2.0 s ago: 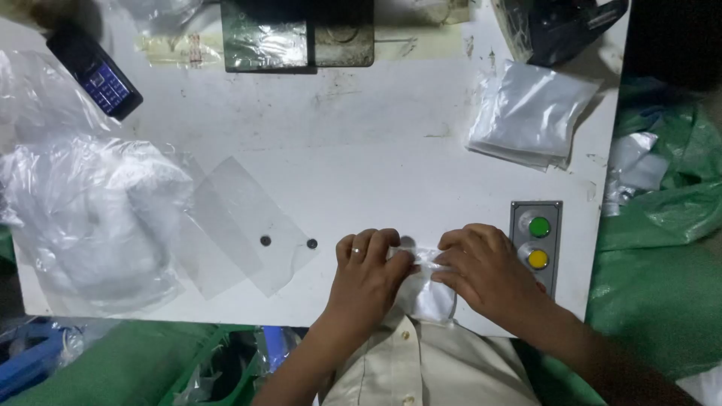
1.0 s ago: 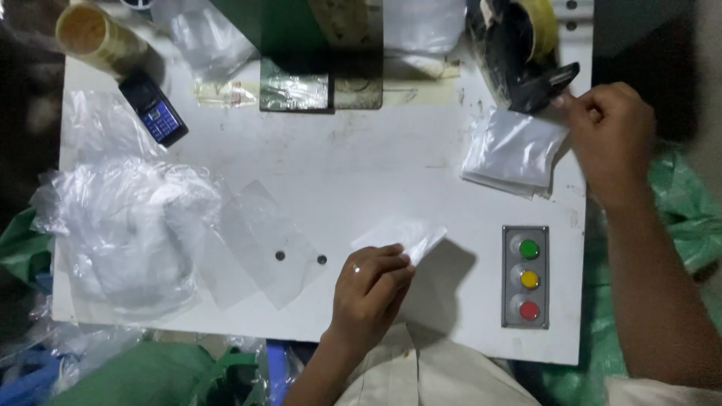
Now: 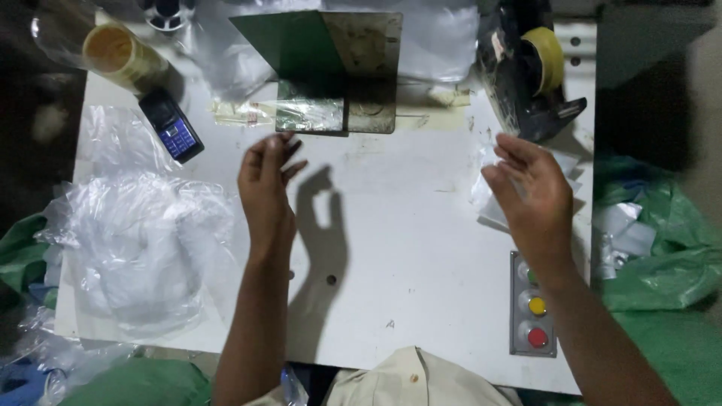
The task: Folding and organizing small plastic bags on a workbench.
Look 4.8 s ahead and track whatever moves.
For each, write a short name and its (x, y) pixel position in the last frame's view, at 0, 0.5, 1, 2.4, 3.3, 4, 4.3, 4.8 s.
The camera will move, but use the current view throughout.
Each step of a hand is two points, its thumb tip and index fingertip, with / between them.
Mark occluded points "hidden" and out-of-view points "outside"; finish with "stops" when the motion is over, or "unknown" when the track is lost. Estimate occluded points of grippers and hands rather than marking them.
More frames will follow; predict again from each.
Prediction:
bundle of clear plastic bags: (434, 45) (423, 6) (539, 134) (412, 369) (382, 333) (353, 282) (437, 302) (474, 294)
bundle of clear plastic bags: (231, 56) (229, 37) (355, 233) (365, 212) stops
single clear plastic bag: (286, 264) (286, 264) (286, 264) (286, 264) (364, 303) hidden hidden hidden
left hand: (274, 144)/(282, 138) (251, 64)/(235, 74) (322, 202)/(323, 180) (394, 370)/(387, 321) (347, 306)/(375, 306) (328, 306)/(329, 304) (470, 344)/(463, 329) (456, 310)/(460, 302)
right hand: (487, 170)/(505, 138) (422, 24)/(424, 25) (560, 145)/(574, 98) (414, 391)/(426, 316) (389, 342)/(389, 328) (438, 349)/(411, 314) (456, 333)/(444, 318) (502, 286)/(501, 266)

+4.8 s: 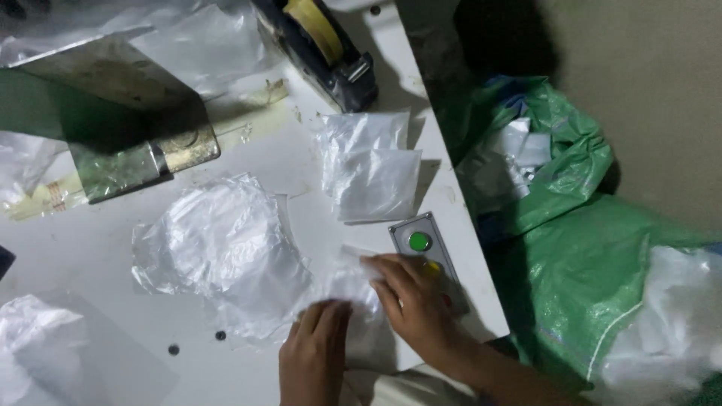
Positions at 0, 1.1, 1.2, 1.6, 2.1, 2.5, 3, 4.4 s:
stack of folded plastic packets: (363, 133) (363, 133) (363, 133) (363, 133) (363, 133) (363, 133) (363, 133) (368, 200)
bundle of clear plastic bags: (352, 295) (357, 304) (362, 313) (360, 329) (341, 319) (299, 272) (321, 262) hidden
left hand: (346, 316)/(348, 307) (332, 305)/(343, 301) (347, 318)/(351, 308) (348, 316)/(333, 311) (329, 327)/(325, 329) (321, 304)/(316, 304) (338, 299)/(340, 300) (333, 272)/(321, 240)
right hand: (373, 277)/(363, 258) (370, 338)/(372, 294) (375, 334)/(379, 267) (364, 312)/(373, 303) (373, 263)/(372, 254) (326, 44)/(353, 64) (372, 268)/(385, 283) (339, 224)/(356, 199)

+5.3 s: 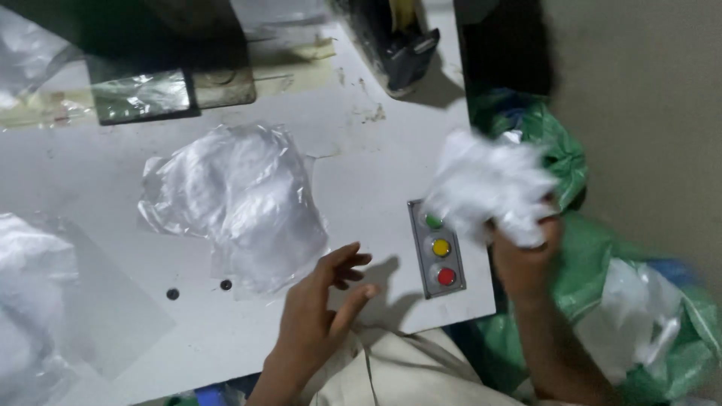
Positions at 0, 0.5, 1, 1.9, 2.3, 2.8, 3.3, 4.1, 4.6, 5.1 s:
bundle of clear plastic bags: (243, 203) (243, 203) (264, 210) (344, 336) (406, 254) (328, 272) (342, 249) (323, 281) (302, 305) (303, 250)
single clear plastic bag: (118, 310) (118, 310) (118, 310) (118, 310) (118, 310) (118, 310) (124, 292) (252, 304) (250, 293) hidden
single clear plastic bag: hidden hidden hidden (274, 249) (300, 236) hidden hidden hidden hidden hidden
left hand: (374, 293)/(356, 247) (323, 296)/(318, 284) (237, 212)/(161, 215) (310, 351)/(280, 393) (290, 257)/(294, 254) (271, 300)/(296, 279) (114, 342)/(116, 347) (230, 304)/(253, 303) (282, 315)/(268, 318) (302, 284)/(268, 269)
right hand: (502, 219)/(535, 208) (499, 179)/(502, 171) (267, 227)/(295, 185) (369, 391)/(338, 315) (387, 279)/(377, 235) (311, 312)/(335, 254) (314, 275)/(318, 243) (305, 303)/(306, 277) (306, 301)/(305, 269) (331, 242)/(326, 228)

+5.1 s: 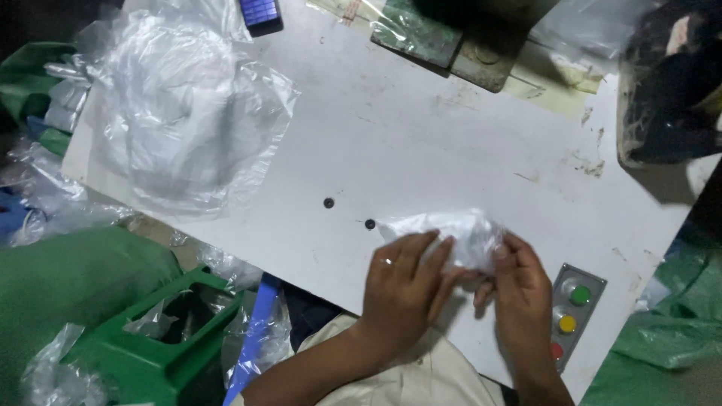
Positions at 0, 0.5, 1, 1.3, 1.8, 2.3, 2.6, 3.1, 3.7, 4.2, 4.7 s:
bundle of clear plastic bags: (449, 239) (432, 247) (427, 298) (412, 266) (415, 291) (427, 233) (428, 227) (459, 240) (591, 294) hidden hidden
green woven sack: (677, 310) (677, 310) (677, 310) (677, 310) (677, 310) (677, 310) (677, 310) (677, 310) (677, 310) (676, 291) (708, 312)
left hand: (462, 272)/(448, 241) (425, 233)/(436, 216) (436, 288)/(427, 262) (408, 246)/(408, 241) (412, 263)/(407, 255) (404, 265)/(397, 260) (426, 263)/(422, 262) (462, 282)/(455, 280) (483, 254)/(486, 251) (474, 255)/(470, 260) (478, 262)/(477, 272)
right hand: (497, 252)/(489, 235) (452, 243)/(451, 218) (435, 306)/(476, 249) (416, 315)/(410, 283) (429, 293)/(435, 258) (701, 169)/outside outside (637, 234)/(621, 251) (590, 307)/(604, 298) (590, 291)/(608, 288) (602, 321)/(576, 333)

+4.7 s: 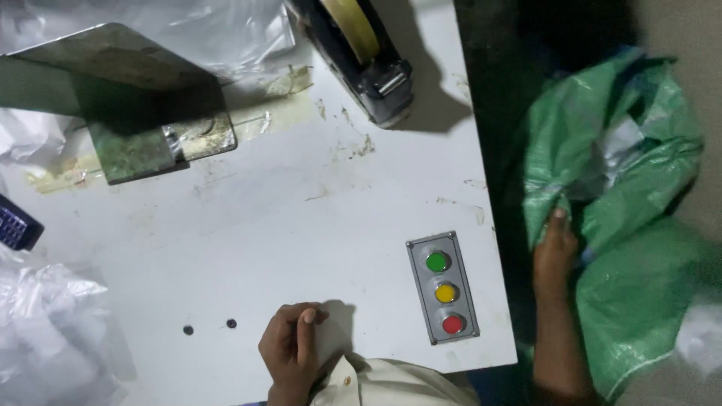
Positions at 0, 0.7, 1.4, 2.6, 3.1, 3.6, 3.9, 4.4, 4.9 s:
green woven sack: (609, 152) (608, 118) (576, 114) (551, 166) stops
bundle of clear plastic bags: (32, 135) (32, 135) (32, 135) (5, 110) outside (211, 300) (204, 294) stops
bundle of clear plastic bags: (214, 34) (214, 34) (214, 34) (208, 14) (325, 137) (321, 325) outside outside (282, 381)
left hand: (305, 313)/(318, 316) (309, 309)/(320, 314) (303, 309)/(316, 312) outside/(2, 139) outside (187, 315)/(96, 300) outside outside outside
right hand: (544, 212)/(533, 236) (541, 72)/(538, 88) (577, 139)/(586, 128) (197, 11)/outside (334, 167)/(389, 148) (326, 370)/(326, 335) outside outside/(307, 391) outside/(318, 346)

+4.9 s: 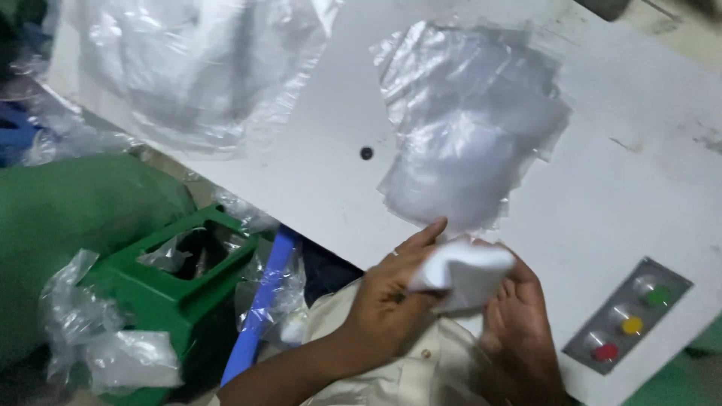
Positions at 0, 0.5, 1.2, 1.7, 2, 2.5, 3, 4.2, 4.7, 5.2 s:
bundle of clear plastic bags: (463, 273) (524, 280) (610, 293) (590, 279) (513, 288) (495, 275) (502, 283) (538, 254) (539, 181) (555, 190)
single clear plastic bag: hidden hidden (292, 78) (293, 102) (343, 148) (445, 285) (447, 291) (566, 287) (584, 201) (581, 187)
left hand: (444, 290)/(463, 270) (269, 133)/(240, 114) (278, 114)/(266, 120) (278, 114)/(268, 115) (369, 199)/(364, 194) (461, 241)/(462, 235) (465, 258)/(466, 258) (624, 374)/(636, 356) (546, 270)/(567, 236) (530, 231)/(549, 191)
right hand: (466, 330)/(483, 266) (494, 286)/(497, 264) (591, 293)/(616, 260) (576, 277)/(583, 255) (504, 293)/(520, 265) (495, 282)/(508, 273) (503, 288)/(503, 257) (546, 308)/(527, 289) (585, 251)/(611, 227) (557, 226)/(588, 196)

